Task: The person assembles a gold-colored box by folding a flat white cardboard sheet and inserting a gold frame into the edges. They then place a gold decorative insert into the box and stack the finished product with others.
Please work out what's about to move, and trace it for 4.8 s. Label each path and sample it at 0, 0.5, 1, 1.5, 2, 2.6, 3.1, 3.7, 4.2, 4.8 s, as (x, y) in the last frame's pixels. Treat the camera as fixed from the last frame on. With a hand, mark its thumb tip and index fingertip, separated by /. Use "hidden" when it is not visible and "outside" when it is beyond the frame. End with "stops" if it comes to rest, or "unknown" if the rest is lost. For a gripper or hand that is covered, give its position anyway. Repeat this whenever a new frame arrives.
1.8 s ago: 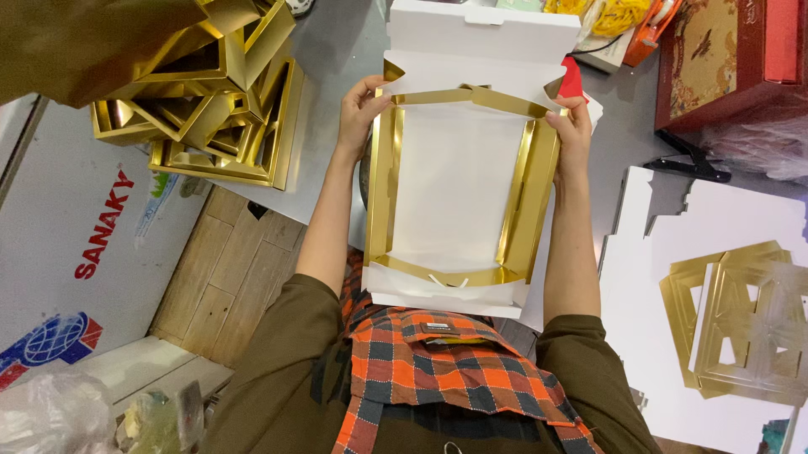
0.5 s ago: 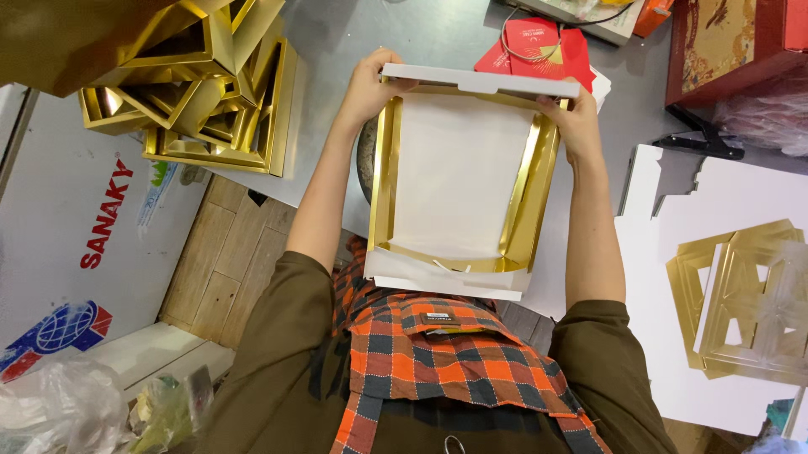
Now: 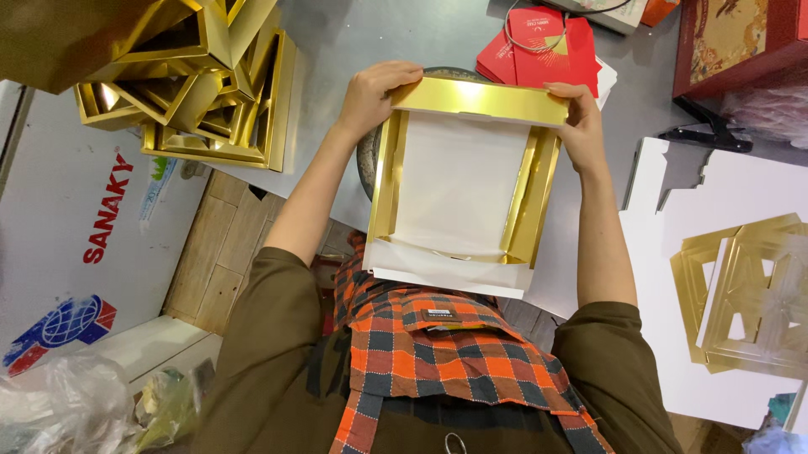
gold and white cardboard box: (462, 180) (466, 181) (466, 176) (466, 175) (463, 173) (462, 172) (475, 145) (450, 118) (432, 134) (444, 179)
left hand: (414, 82)/(422, 68) (417, 99)/(421, 72) (414, 84)/(420, 69) (415, 69)/(419, 66) (397, 72)/(405, 68) (407, 75)/(431, 52) (377, 87)/(405, 26) (411, 197)/(377, 173) (429, 114)/(438, 51) (445, 123)/(448, 115)
right hand: (544, 119)/(553, 94) (543, 118)/(540, 77) (534, 104)/(537, 84) (561, 101)/(561, 94) (556, 96)/(555, 92) (550, 95)/(543, 77) (608, 100)/(633, 63) (604, 144)/(631, 125) (512, 109)/(515, 70) (517, 117)/(522, 88)

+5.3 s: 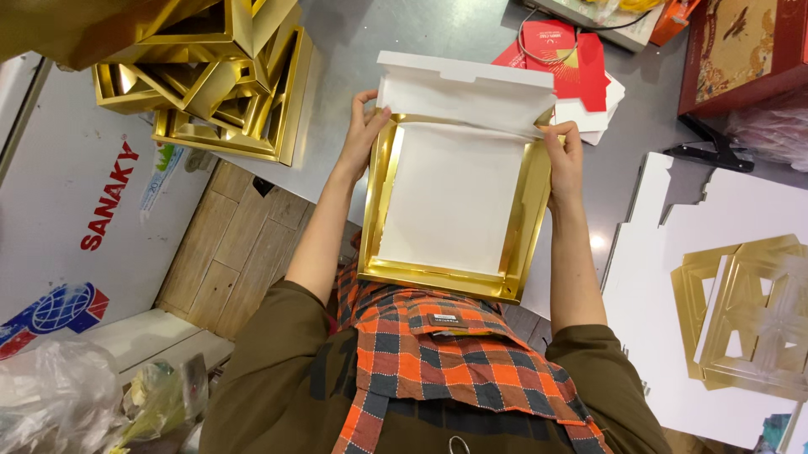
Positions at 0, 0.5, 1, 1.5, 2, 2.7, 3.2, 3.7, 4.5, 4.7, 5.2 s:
left hand: (387, 111)/(377, 97) (400, 115)/(405, 101) (410, 110)/(410, 109) (411, 140)/(417, 103) (408, 104)/(418, 103) (400, 115)/(425, 84) (409, 109)/(434, 90) (401, 110)/(433, 87) (422, 107)/(439, 93) (423, 112)/(441, 94) (429, 114)/(439, 100)
right hand: (552, 131)/(547, 136) (541, 145)/(550, 128) (534, 141)/(546, 129) (534, 162)/(541, 136) (533, 139)/(531, 128) (552, 139)/(548, 123) (555, 139)/(544, 116) (549, 137)/(537, 111) (553, 141)/(534, 115) (554, 147)/(536, 117) (521, 138)/(531, 128)

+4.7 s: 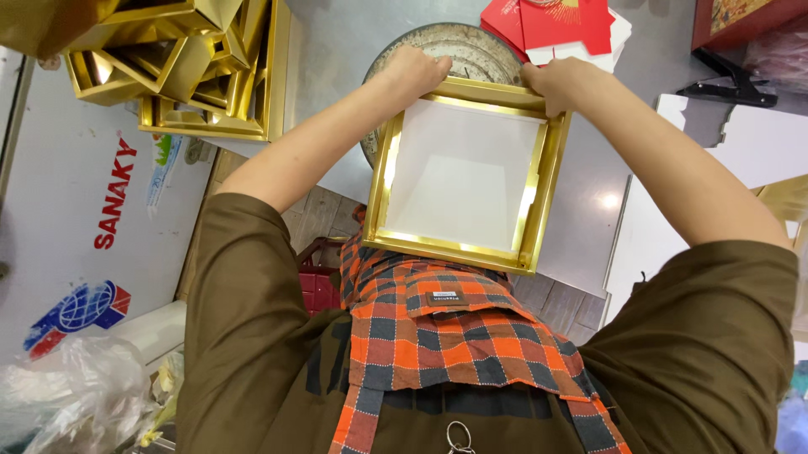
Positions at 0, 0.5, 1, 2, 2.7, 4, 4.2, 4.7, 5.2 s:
gold and white cardboard box: (465, 172) (455, 168) (477, 132) (465, 143) (470, 127) (519, 136) stops
gold four-window insert: (793, 214) (793, 214) (793, 214) (793, 214) (795, 294) outside outside (806, 327) (768, 326)
left hand: (414, 85)/(431, 64) (419, 87)/(429, 71) (418, 77)/(408, 55) (382, 162)/(379, 123) (412, 136)/(419, 102) (706, 306)/(719, 284) (718, 275)/(721, 251) (683, 246)/(699, 198) (723, 292)/(742, 271)
right hand: (556, 110)/(534, 79) (519, 103)/(529, 91) (591, 101)/(616, 72) (522, 210)/(546, 188) (702, 310)/(717, 304) (789, 318)/(798, 317) (697, 308)/(716, 305) (781, 321)/(781, 312) (744, 298)/(773, 283)

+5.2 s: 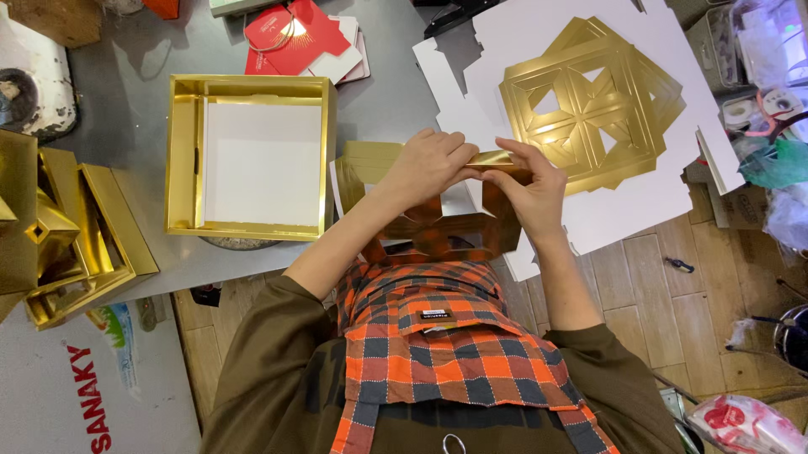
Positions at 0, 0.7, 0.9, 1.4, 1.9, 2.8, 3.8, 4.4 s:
gold four-window insert: (432, 206) (434, 209) (445, 212) (439, 207) (438, 149) (411, 200) (429, 193) (417, 151)
left hand: (480, 176)/(475, 149) (463, 186)/(460, 162) (436, 178)/(426, 166) (429, 165)/(427, 152) (447, 115)/(420, 65) (483, 165)/(458, 150) (443, 160)/(439, 157) (431, 119)/(401, 51)
right hand: (487, 173)/(498, 144) (488, 172)/(496, 170) (500, 167)/(508, 166) (491, 173)/(489, 156) (485, 130)/(488, 131) (481, 162)/(484, 148) (468, 172)/(478, 152) (473, 139)/(472, 135)

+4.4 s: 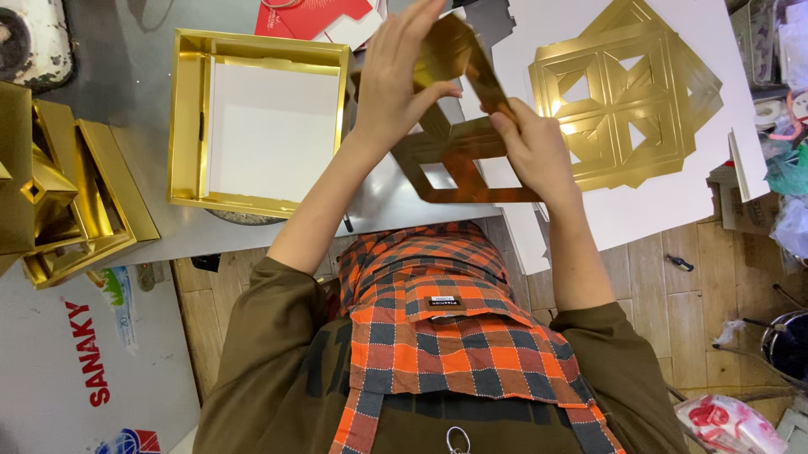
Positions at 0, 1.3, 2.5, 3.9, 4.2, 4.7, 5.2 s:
gold four-window insert: (451, 129) (476, 167) (485, 136) (461, 182) (459, 170) (469, 169) (475, 187)
left hand: (456, 91)/(434, 11) (515, 123)/(499, 111) (449, 79)/(412, 4) (493, 156)/(496, 120) (465, 133)/(457, 126) (459, 120)/(452, 108) (445, 127)/(453, 94)
right hand: (496, 117)/(495, 112) (574, 119)/(581, 113) (620, 111)/(615, 106) (518, 139)/(533, 131) (520, 138)/(534, 129) (510, 139)/(511, 123) (520, 145)/(516, 106)

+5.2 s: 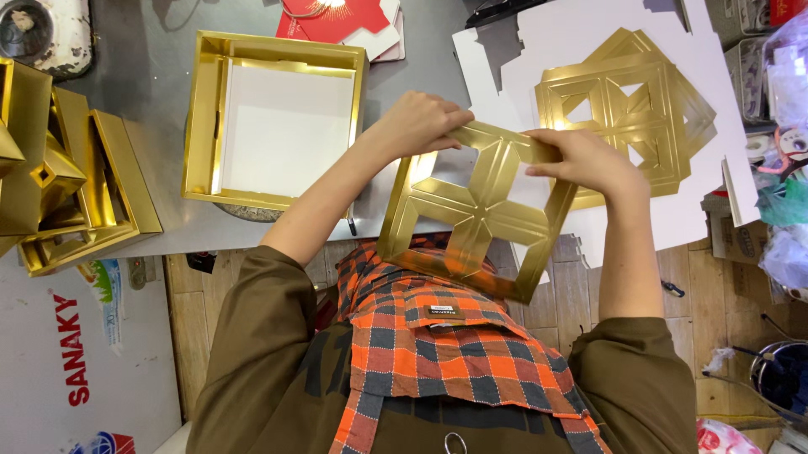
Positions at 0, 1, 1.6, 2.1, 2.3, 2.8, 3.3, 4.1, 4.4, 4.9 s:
gold four-window insert: (481, 209) (476, 216) (431, 169) (452, 160) (454, 125) (441, 119) (450, 160) (450, 191) (451, 199) (499, 137)
left hand: (455, 150)/(466, 119) (468, 134)/(458, 125) (440, 76)/(436, 75) (502, 130)/(493, 60) (494, 126)/(467, 72) (496, 119)/(483, 116) (490, 172)/(485, 174) (504, 146)/(506, 114) (490, 130)/(490, 128) (514, 134)/(484, 90)
right hand: (527, 172)/(524, 135) (528, 157)/(522, 135) (508, 177)/(518, 144) (535, 125)/(542, 104) (541, 125)/(549, 109) (534, 152)/(547, 132) (534, 132)/(534, 125) (526, 161)/(533, 160) (524, 166)/(530, 171) (571, 155)/(575, 141)

